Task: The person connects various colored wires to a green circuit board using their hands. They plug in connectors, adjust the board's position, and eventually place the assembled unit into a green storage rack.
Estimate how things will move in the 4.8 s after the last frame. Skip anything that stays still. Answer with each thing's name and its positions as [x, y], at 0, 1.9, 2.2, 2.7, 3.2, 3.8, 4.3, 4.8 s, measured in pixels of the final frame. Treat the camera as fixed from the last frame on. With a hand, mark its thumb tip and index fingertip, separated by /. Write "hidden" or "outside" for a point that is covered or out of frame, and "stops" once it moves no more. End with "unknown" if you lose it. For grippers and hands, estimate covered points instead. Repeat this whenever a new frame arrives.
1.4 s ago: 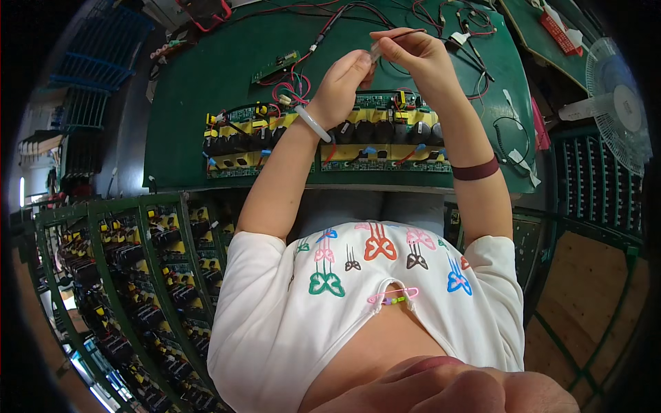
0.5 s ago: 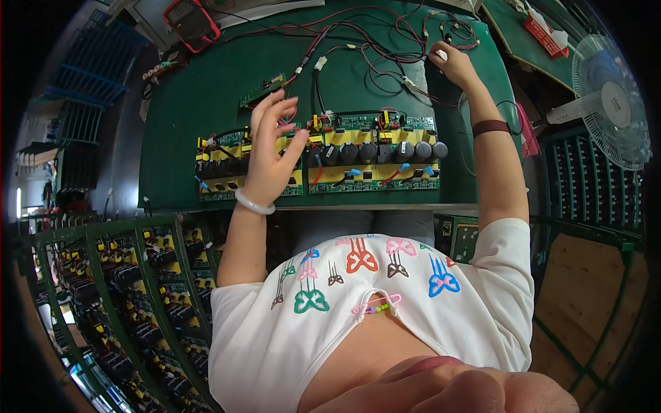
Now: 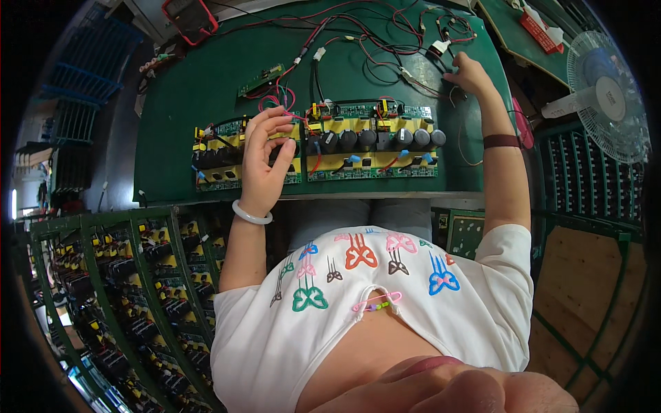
test probe with yellow lead wire: [453, 74] [362, 181] [361, 182] [359, 179] [356, 179] [378, 179] [379, 179] [374, 175]
left hand: [292, 142]/[289, 118] [324, 186]/[326, 180] [327, 187]/[329, 180] stops
right hand: [446, 71]/[453, 60] [359, 192]/[369, 183] [357, 193]/[366, 185] [358, 193]/[365, 185] [359, 190]/[367, 183] [377, 184]/[385, 181] stops

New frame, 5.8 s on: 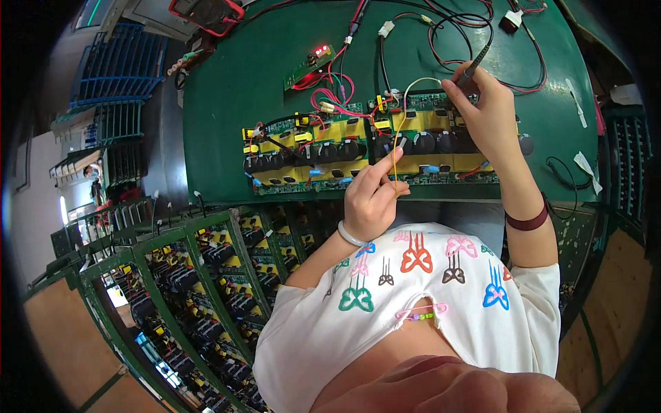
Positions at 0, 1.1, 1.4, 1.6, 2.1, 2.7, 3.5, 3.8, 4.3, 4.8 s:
test probe with yellow lead wire: [458, 83] [453, 83] [424, 83] [427, 81] [427, 80] [418, 84] [527, 56] [537, 64] [540, 69] [549, 61]
left hand: [396, 188]/[401, 184] [404, 184]/[401, 180] [400, 189]/[402, 184] [398, 187]/[401, 185] [400, 189]/[402, 185] [403, 185]/[399, 182] [489, 151]/[493, 139] [524, 164]/[531, 145] [533, 184]/[552, 168] [368, 107]/[374, 93]
right hand: [445, 84]/[456, 77] [446, 84]/[459, 81] [415, 87]/[428, 80] [413, 85]/[425, 81] [415, 83]/[428, 81] [414, 90]/[424, 86] [500, 13]/[507, 3] [501, 26]/[503, 6] [532, 51]/[527, 23] [424, 103]/[417, 89]

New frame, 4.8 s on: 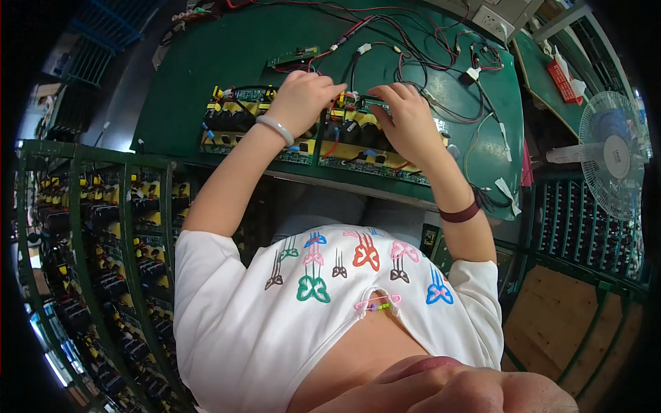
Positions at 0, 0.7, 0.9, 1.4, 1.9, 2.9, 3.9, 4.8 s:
green circuit board with yellow heatsinks: [248, 127] [248, 127] [248, 127] [248, 127] [248, 127] [282, 125] [307, 129] [307, 129]
green circuit board with yellow heatsinks: [380, 138] [380, 136] [379, 134] [384, 139] [391, 140] [405, 148] [415, 150] [415, 150]
small LED board with pink wires: [293, 58] [289, 52] [270, 50] [268, 51] [263, 52] [273, 50] [273, 50] [277, 45]
red-black test cable with white connector: [366, 47] [366, 47] [366, 47] [366, 47] [366, 47] [366, 47] [377, 41] [379, 26]
left hand: [329, 102]/[337, 93] [265, 84]/[267, 83] [245, 99]/[249, 99] [256, 100]/[257, 98] [255, 99]/[261, 98] [275, 99]/[276, 99] [303, 96]/[306, 81] [310, 86]/[309, 69]
right hand: [376, 107]/[376, 95] [387, 108]/[386, 100] [387, 109]/[386, 101] [393, 108]/[391, 100] [396, 108]/[393, 99] [327, 137]/[332, 119] [366, 47]/[366, 50] [368, 35]/[376, 24]

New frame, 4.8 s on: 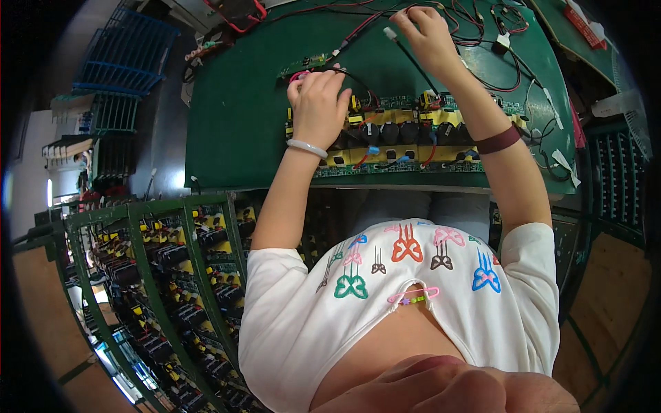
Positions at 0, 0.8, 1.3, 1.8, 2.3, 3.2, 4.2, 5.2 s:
test probe with yellow lead wire: [531, 75] [531, 75] [531, 75] [531, 75] [531, 75] [531, 75] [530, 71] [546, 96]
red-black test cable with white connector: [397, 15] [385, 40] [399, 54] [399, 56] [398, 59] [372, 44] stops
left hand: [350, 93]/[343, 76] [338, 101]/[334, 89] [364, 53]/[376, 52] [383, 67]/[381, 54] [389, 75]/[387, 62] [348, 75]/[339, 45] [355, 140]/[360, 127] [430, 222]/[437, 220]
right hand: [390, 27]/[393, 14] [356, 78]/[363, 84] [395, 57]/[384, 58] [417, 56]/[395, 43] [412, 56]/[395, 48] [509, 35]/[507, 31] [524, 68]/[526, 59] [542, 89]/[536, 83]

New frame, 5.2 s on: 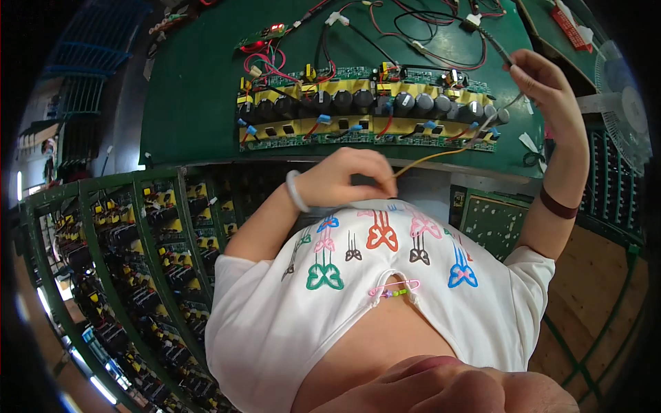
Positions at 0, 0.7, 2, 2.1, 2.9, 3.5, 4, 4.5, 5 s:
test probe with yellow lead wire: [516, 72] [370, 150] [359, 150] [358, 147] [371, 151] [374, 145] [380, 151] [389, 69] [383, 54]
left hand: [384, 196]/[392, 193] [307, 153]/[305, 145] [320, 150]/[321, 143] [320, 150]/[323, 143] [322, 146]/[322, 143] [320, 147]/[319, 144] [323, 148]/[322, 143] [323, 150]/[324, 145] [317, 152]/[318, 148]
right hand: [513, 66]/[507, 61] [368, 152]/[374, 146] [357, 156]/[360, 148] [357, 157]/[361, 148] [371, 154]/[374, 151] [374, 152]/[378, 148] [377, 150]/[380, 146] [380, 73]/[389, 72] [372, 56]/[382, 58]

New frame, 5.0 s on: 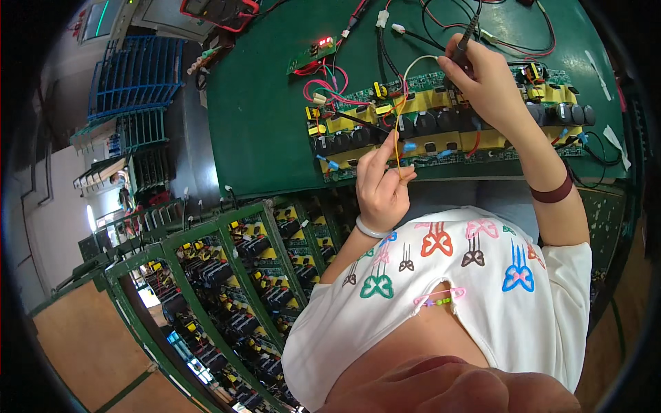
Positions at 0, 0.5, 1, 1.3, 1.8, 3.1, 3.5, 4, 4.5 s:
test probe with yellow lead wire: [454, 59] [452, 58] [452, 60] [432, 65] [425, 64] [524, 14] [536, 2] [566, 35] [548, 24]
left hand: [404, 172]/[405, 169] [406, 174]/[406, 170] [411, 172]/[406, 171] [407, 171]/[408, 169] [407, 172]/[406, 171] [439, 176]/[439, 167] [578, 154]/[581, 153] [562, 151]/[564, 148] [403, 148]/[404, 128]
right hand: [440, 59]/[451, 58] [440, 61]/[452, 59] [442, 65]/[452, 61] [417, 70]/[428, 67] [412, 69]/[424, 67] [511, 13]/[512, 21] outside outside [461, 59]/[443, 34]

